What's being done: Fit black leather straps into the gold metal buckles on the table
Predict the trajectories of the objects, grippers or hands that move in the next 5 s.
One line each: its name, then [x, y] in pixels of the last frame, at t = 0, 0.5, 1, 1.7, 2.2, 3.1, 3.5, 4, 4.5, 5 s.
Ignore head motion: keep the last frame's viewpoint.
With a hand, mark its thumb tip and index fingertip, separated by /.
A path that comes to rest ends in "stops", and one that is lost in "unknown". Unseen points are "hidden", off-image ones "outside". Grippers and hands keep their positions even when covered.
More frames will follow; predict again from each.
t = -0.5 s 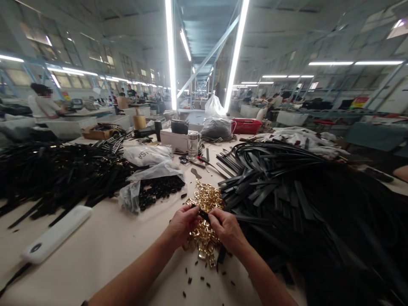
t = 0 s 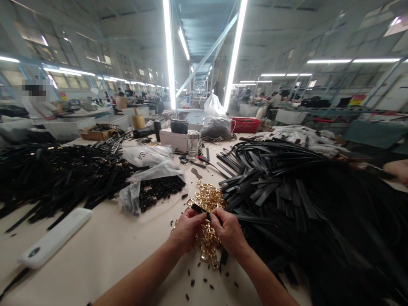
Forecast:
black leather strap: [201, 212] [199, 211] [200, 215] [206, 218] [211, 214] [208, 226] [208, 211] [213, 192] stops
left hand: [207, 214]/[206, 211] [206, 214]/[206, 213] [208, 222]/[206, 216] [208, 221]/[203, 217] [209, 221]/[207, 211] [212, 226]/[214, 234] [208, 218]/[210, 220] [213, 220]/[211, 229] [179, 190]/[180, 194] [174, 194]/[175, 194]
right hand: [211, 214]/[212, 224] [212, 216]/[211, 224] [208, 220]/[210, 227] [210, 224]/[209, 225] [216, 218]/[217, 220] [214, 216]/[214, 219] [207, 220]/[203, 216] [210, 213]/[203, 210] [215, 209]/[210, 211] [213, 211]/[211, 214]

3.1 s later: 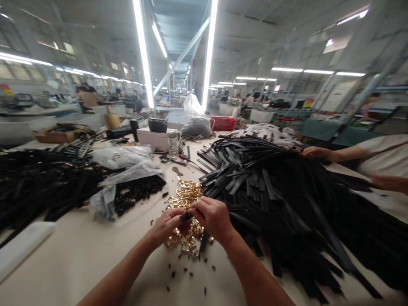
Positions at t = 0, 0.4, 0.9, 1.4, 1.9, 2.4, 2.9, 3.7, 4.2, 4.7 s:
black leather strap: [186, 218] [186, 204] [190, 186] [191, 184] [189, 186] [188, 188] [183, 191] [180, 194] [179, 194] [177, 198]
left hand: [189, 217]/[191, 224] [185, 210]/[188, 213] [190, 211]/[189, 221] [158, 189]/[159, 192] [153, 194]/[155, 194] [156, 191]/[158, 191] [180, 205]/[181, 204] [182, 208]/[181, 206] [184, 213]/[185, 212] [180, 203]/[181, 202]
right hand: [191, 208]/[192, 210] [184, 212]/[181, 209] [187, 205]/[181, 204] [192, 201]/[189, 204] [191, 203]/[189, 207] [189, 205]/[188, 209] [186, 208]/[185, 214] [187, 212]/[186, 218] [182, 218]/[180, 217] [186, 211]/[184, 218]

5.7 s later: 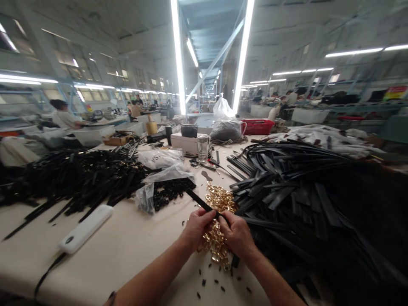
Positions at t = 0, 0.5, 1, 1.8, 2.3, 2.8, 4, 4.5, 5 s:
black leather strap: hidden hidden hidden [231, 217] [228, 212] [219, 214] [219, 216] stops
left hand: [216, 212]/[216, 213] [217, 212]/[219, 217] [178, 182]/[179, 188] [187, 194]/[183, 187] [208, 206]/[209, 204] [210, 209]/[208, 206] [214, 215]/[215, 211] [212, 210]/[209, 208] [209, 208]/[209, 204]

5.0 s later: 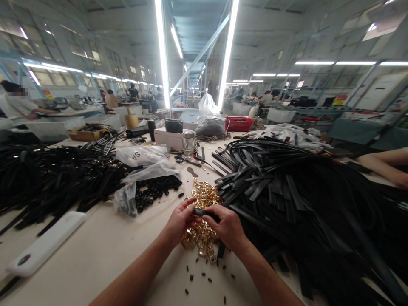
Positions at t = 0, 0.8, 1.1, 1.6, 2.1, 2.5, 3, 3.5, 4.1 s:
left hand: [196, 205]/[196, 200] [203, 213]/[205, 215] [203, 215]/[205, 213] [205, 216]/[205, 216] [202, 226]/[200, 241] [195, 203]/[194, 214] [191, 202]/[189, 213] [191, 204]/[188, 215] [197, 207]/[200, 216]
right hand: [205, 216]/[204, 213] [207, 218]/[207, 220] [207, 216]/[208, 219] [208, 217]/[209, 221] [213, 211]/[213, 210] [210, 214]/[207, 206] [225, 202]/[219, 200] [228, 201]/[222, 198] [205, 218]/[202, 207]

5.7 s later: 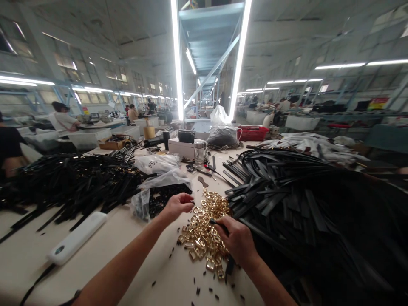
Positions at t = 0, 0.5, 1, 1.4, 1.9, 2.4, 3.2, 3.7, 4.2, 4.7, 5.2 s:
left hand: [193, 206]/[193, 203] [209, 218]/[207, 216] [207, 220]/[208, 221] [211, 221]/[209, 220] [213, 225]/[212, 224] [211, 224]/[208, 223] [212, 227]/[211, 230] [213, 225]/[210, 229] [191, 210]/[189, 215] [176, 207]/[177, 208] [186, 212]/[187, 212]
right hand: [218, 225]/[217, 228] [217, 224]/[215, 225] [214, 228]/[212, 228] [214, 226]/[213, 226] [213, 228]/[215, 205] [221, 221]/[216, 209] [210, 231]/[209, 223] [214, 230]/[212, 228] [216, 227]/[215, 232] [219, 226]/[217, 230] [221, 225]/[220, 228]

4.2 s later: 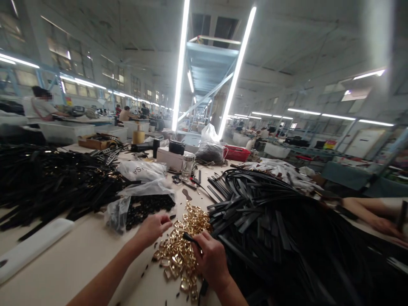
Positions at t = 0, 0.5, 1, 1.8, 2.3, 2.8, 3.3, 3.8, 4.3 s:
black leather strap: [190, 239] [192, 235] [194, 235] [193, 236] [194, 233] [191, 238] [191, 237] [192, 237] [198, 243]
left hand: [173, 222]/[170, 227] [157, 218]/[157, 219] [167, 224]/[168, 224] [189, 238]/[188, 231] [189, 240]/[187, 226] unknown

